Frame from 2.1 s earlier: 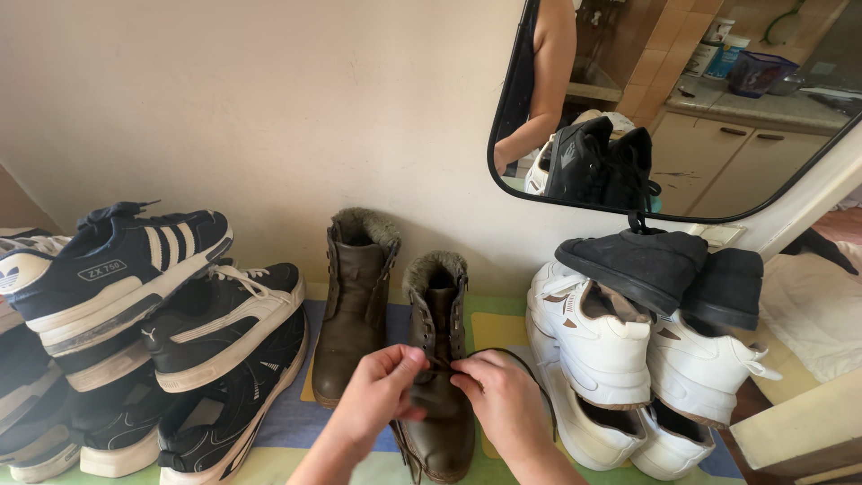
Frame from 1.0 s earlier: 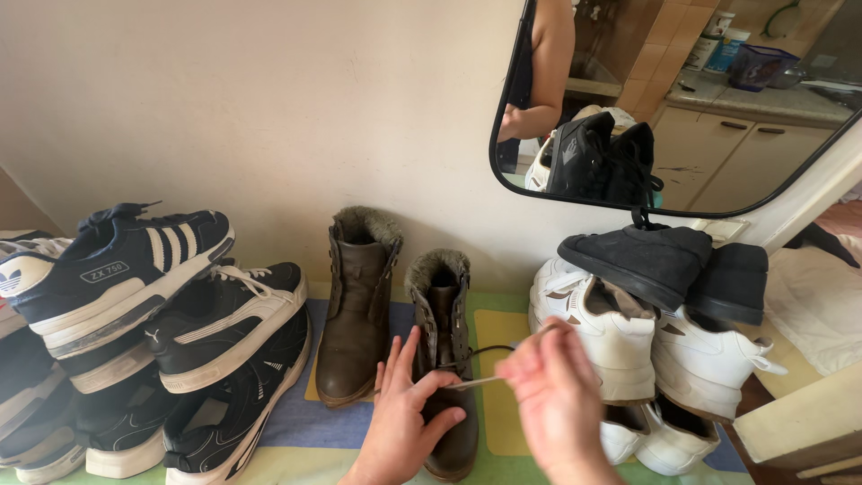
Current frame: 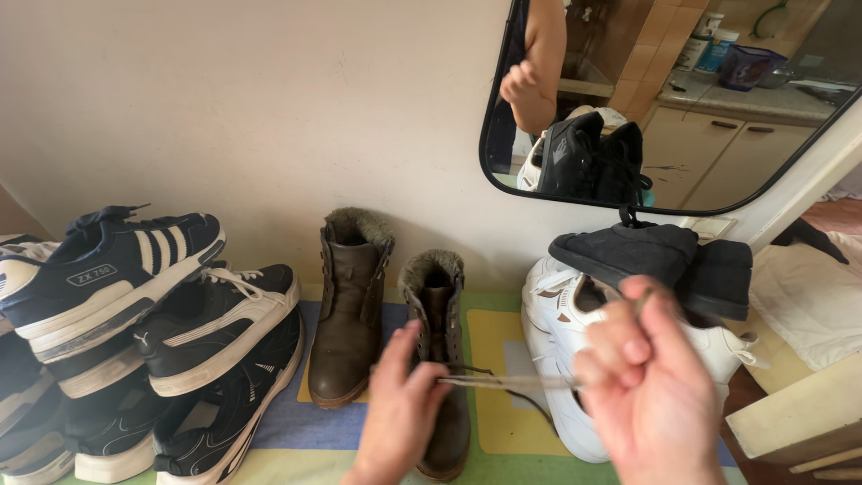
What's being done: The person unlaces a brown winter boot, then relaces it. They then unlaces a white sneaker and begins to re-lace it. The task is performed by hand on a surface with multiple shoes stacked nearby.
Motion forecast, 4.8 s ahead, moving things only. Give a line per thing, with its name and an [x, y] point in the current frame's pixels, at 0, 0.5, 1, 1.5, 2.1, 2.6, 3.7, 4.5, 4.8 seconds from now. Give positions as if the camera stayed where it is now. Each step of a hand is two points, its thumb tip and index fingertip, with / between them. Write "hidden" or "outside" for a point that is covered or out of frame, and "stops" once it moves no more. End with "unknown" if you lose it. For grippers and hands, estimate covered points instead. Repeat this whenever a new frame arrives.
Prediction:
brown fur-lined boot: [438, 361] [434, 355] [434, 355] [432, 354] [440, 353] [440, 353] [440, 334] [434, 345] [433, 339]
brown bootlace: [519, 383] [437, 376] [465, 375] [544, 325] [448, 356] [513, 326] [429, 280] hidden hidden
left hand: [446, 385]/[440, 370] [448, 414]/[457, 398] [480, 443]/[485, 420] [450, 380]/[450, 370] [439, 351]/[451, 342] [462, 372]/[428, 295] [433, 327]/[424, 308] [377, 385]/[319, 320] [370, 385]/[315, 324]
right hand: [651, 306]/[635, 303] [457, 405]/[438, 368] [463, 378]/[465, 381] [631, 302]/[607, 311] [461, 382]/[449, 367] [509, 308]/[498, 336] [439, 315]/[451, 309] [412, 391]/[479, 340] [420, 368]/[457, 330]

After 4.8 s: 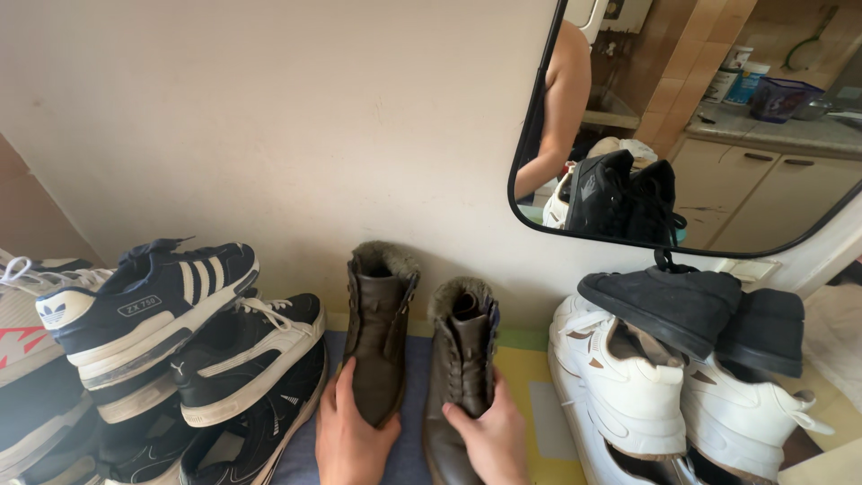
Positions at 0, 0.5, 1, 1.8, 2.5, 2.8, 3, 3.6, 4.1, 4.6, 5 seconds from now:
brown fur-lined boot: [462, 380] [472, 360] [472, 360] [455, 343] [461, 350] [467, 352] [471, 358] [481, 372] stops
brown fur-lined boot: [377, 337] [409, 375] [525, 361] [530, 369] [529, 363] [533, 356] [539, 363] [489, 385] stops
white and red Nike sneaker: [24, 337] [24, 337] [24, 337] [24, 337] [24, 337] [24, 337] [24, 337] [24, 337] [24, 337] [17, 352] outside
white shoelace: hidden hidden hidden hidden hidden hidden hidden [40, 296] [40, 296] [40, 296] [0, 286]
left hand: [395, 418]/[343, 353] [415, 456]/[376, 426] [521, 450]/[512, 431] [440, 432]/[452, 396] [465, 460]/[437, 383] [485, 457]/[456, 394] [456, 420]/[456, 394] [416, 427]/[414, 390] [56, 395]/[26, 399] outside outside
right hand: [446, 404]/[485, 364] [497, 373]/[520, 356] [542, 405]/[562, 366] [540, 396]/[549, 380] [487, 455]/[537, 412] [516, 453]/[523, 413] [519, 453]/[522, 414] [438, 431]/[437, 413] [224, 405]/[231, 374] [14, 411]/[19, 300] outside

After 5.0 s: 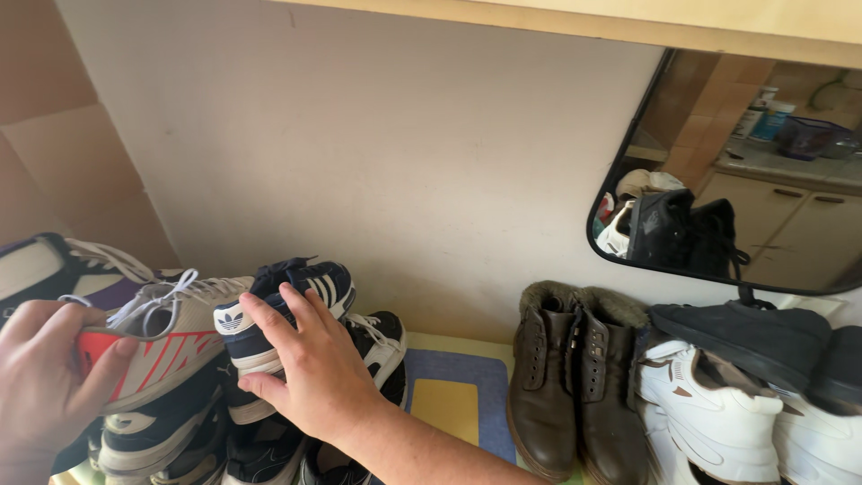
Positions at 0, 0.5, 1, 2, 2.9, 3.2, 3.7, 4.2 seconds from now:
white and red Nike sneaker: [155, 344] [154, 255] [517, 374] [554, 396] [525, 390] stops
white and red Nike sneaker: [80, 317] [54, 226] [465, 377] [482, 407] stops
white shoelace: [175, 294] [141, 173] [507, 357] [554, 387] [515, 394] [533, 400] [541, 426] [508, 413]
left hand: [133, 339]/[99, 325] [154, 334]/[117, 316] [543, 457]/[510, 450] [559, 450]/[536, 407] [497, 440]/[515, 405] [518, 449]/[512, 403] [513, 439]/[508, 408] [499, 436]/[496, 426]
right hand: [239, 385]/[248, 296] [312, 344]/[332, 277] [537, 359]/[505, 352] [576, 383]/[550, 377] [535, 434]/[537, 424] [596, 393]/[591, 396] [642, 384]/[636, 396] [524, 434]/[517, 410]

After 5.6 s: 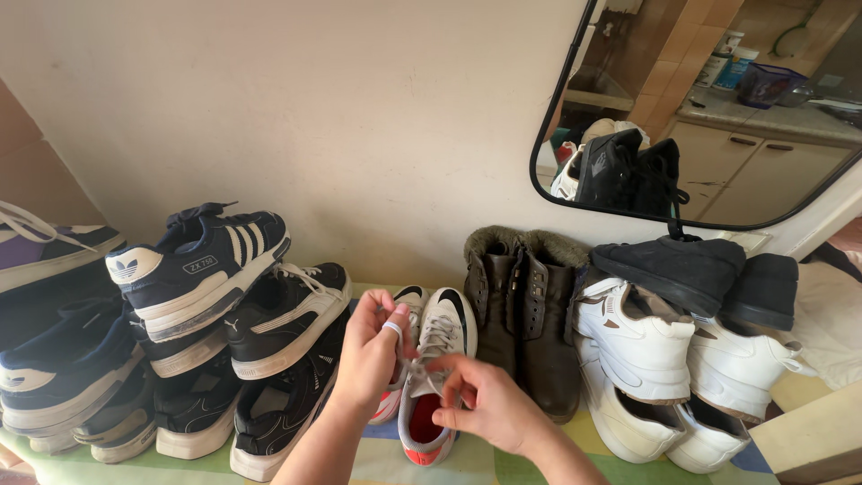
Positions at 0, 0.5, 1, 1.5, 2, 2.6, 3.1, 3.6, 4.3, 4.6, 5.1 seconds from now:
white shoelace: [422, 350] [428, 366] [431, 355] [435, 352] [441, 353] [455, 347] [464, 354] [432, 356] [444, 351] stops
left hand: [402, 308]/[397, 310] [401, 410]/[404, 359] [397, 452]/[407, 418] [424, 375]/[421, 370] [418, 375]/[418, 365] [412, 387]/[408, 360] [410, 393]/[406, 349] [420, 390]/[420, 380] [430, 402]/[418, 366] [430, 396]/[417, 366] [431, 394]/[418, 369]
right hand: [434, 421]/[429, 370] [480, 362]/[481, 369] [439, 371]/[439, 366] [443, 354]/[443, 361] [459, 373]/[456, 345] [493, 334]/[490, 336] [515, 328]/[516, 329] [432, 374]/[424, 366] [453, 350]/[452, 339] [449, 354]/[445, 349] [450, 349]/[447, 346]

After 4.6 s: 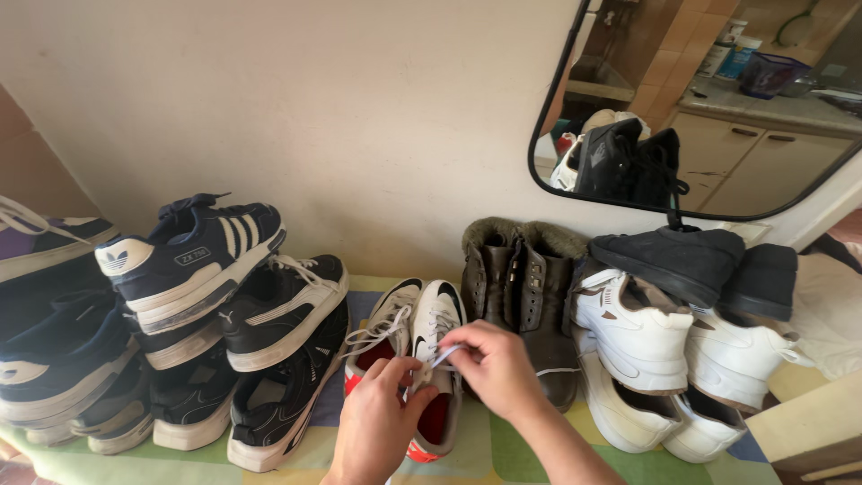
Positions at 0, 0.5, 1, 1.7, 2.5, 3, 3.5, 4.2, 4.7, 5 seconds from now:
white shoelace: [439, 353] [439, 348] [454, 353] [451, 348] [444, 340] [434, 339] [446, 340] [443, 331] [449, 331] [503, 314]
left hand: [431, 392]/[418, 362] [433, 390]/[419, 365] [427, 391]/[418, 371] [434, 388]/[432, 370] [417, 385]/[408, 369] [419, 383]/[411, 367] [420, 385]/[422, 376] [427, 383]/[433, 373] [424, 383]/[429, 375] [419, 380]/[421, 369]
right hand: [451, 350]/[447, 345] [451, 344]/[448, 342] [461, 361]/[455, 329] [463, 342]/[465, 346] [464, 345]/[460, 333] [441, 345]/[440, 338] [464, 331]/[460, 324] [452, 353]/[441, 348] [471, 311]/[463, 307] [575, 256]/[568, 256]

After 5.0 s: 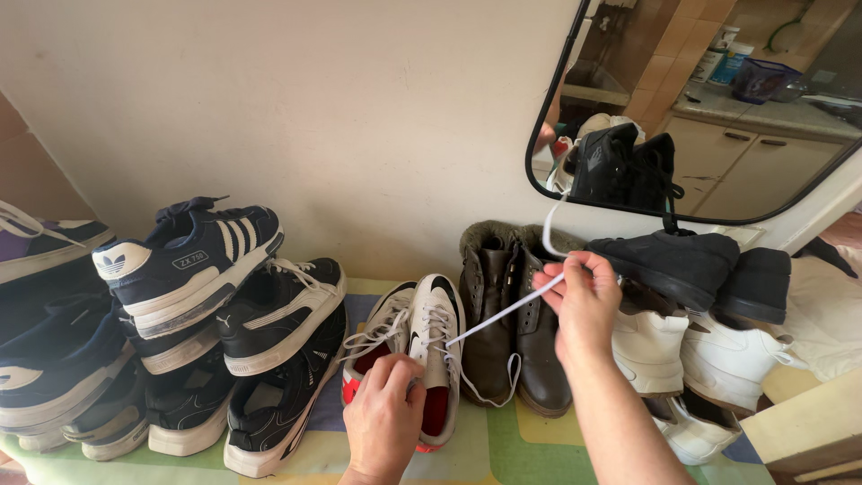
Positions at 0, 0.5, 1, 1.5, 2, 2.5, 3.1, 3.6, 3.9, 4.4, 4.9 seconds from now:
white shoelace: [498, 315] [441, 341] [442, 340] [485, 325] [457, 344] [464, 333] [425, 325] [425, 335] [443, 324] [419, 332] [428, 336]
left hand: [415, 381]/[417, 371] [414, 379]/[413, 360] [410, 380]/[408, 348] [408, 380]/[408, 349] [408, 380]/[408, 352] [407, 381]/[407, 354] [409, 384]/[415, 368] stops
right hand: [569, 257]/[562, 257] [449, 349]/[449, 342] [457, 317]/[455, 342] [556, 281]/[544, 299] [452, 360]/[466, 310] [487, 332]/[497, 309] [427, 343]/[417, 338] [432, 348]/[421, 336] [465, 291]/[460, 289] [423, 343]/[419, 340] [432, 318]/[427, 314]

